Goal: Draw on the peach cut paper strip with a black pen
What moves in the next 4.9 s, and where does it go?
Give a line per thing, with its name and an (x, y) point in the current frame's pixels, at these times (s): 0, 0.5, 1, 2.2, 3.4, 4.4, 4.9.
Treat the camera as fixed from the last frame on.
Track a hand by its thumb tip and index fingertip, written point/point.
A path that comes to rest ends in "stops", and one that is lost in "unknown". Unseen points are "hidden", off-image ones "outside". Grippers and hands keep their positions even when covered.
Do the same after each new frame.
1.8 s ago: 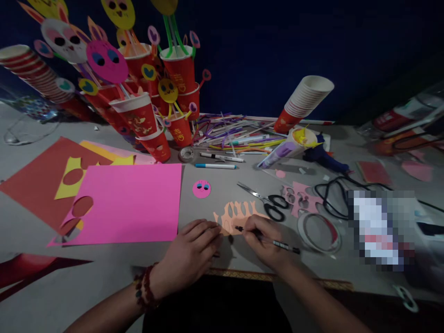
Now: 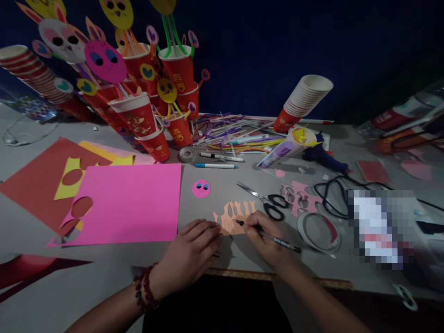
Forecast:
left hand: (214, 250)/(225, 239) (214, 251)/(225, 239) (215, 250)/(226, 239) (215, 250)/(225, 238) (216, 254)/(226, 237) (215, 234)/(229, 224) (213, 233)/(230, 223)
right hand: (248, 224)/(250, 234) (249, 224)/(251, 234) (248, 224)/(250, 234) (248, 223)/(250, 233) (246, 220)/(246, 217) (250, 224)/(250, 232) (248, 225)/(249, 231)

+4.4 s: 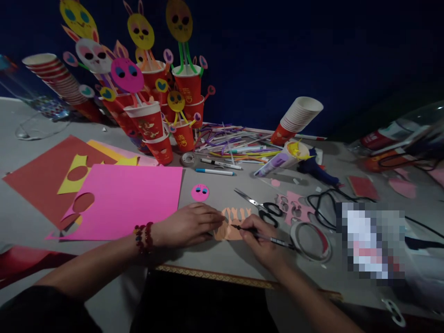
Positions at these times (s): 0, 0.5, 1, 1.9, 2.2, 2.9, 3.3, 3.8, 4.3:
right hand: (244, 228)/(245, 236) (243, 229)/(243, 235) (241, 229)/(242, 235) (243, 229)/(243, 236) (243, 229)/(243, 237) (244, 230)/(246, 239) (246, 232)/(248, 241) stops

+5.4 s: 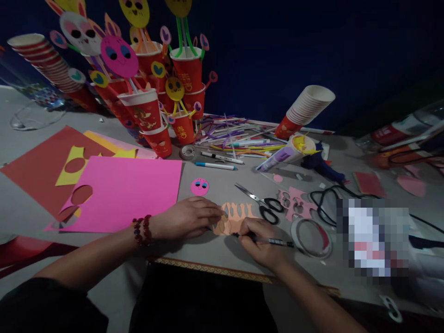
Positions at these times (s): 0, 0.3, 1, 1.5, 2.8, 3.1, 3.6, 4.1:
black pen: (264, 240) (268, 234) (264, 234) (283, 250) (270, 287) (244, 229) (221, 168) (220, 163)
peach cut paper strip: (233, 220) (233, 220) (232, 222) (239, 233) (249, 255) (249, 255) (246, 242) (243, 239)
left hand: (208, 229)/(224, 224) (208, 229)/(224, 223) (209, 229)/(222, 225) (216, 227)/(221, 224) (236, 257)/(234, 256) (222, 215)/(225, 216) (215, 174)/(215, 168) (209, 166)/(207, 163)
right hand: (244, 234)/(247, 241) (247, 227)/(250, 233) (246, 219)/(241, 213) (259, 238)/(256, 238) (244, 276)/(243, 274) (260, 243)/(252, 225) (272, 232)/(264, 225) (265, 229)/(259, 226)

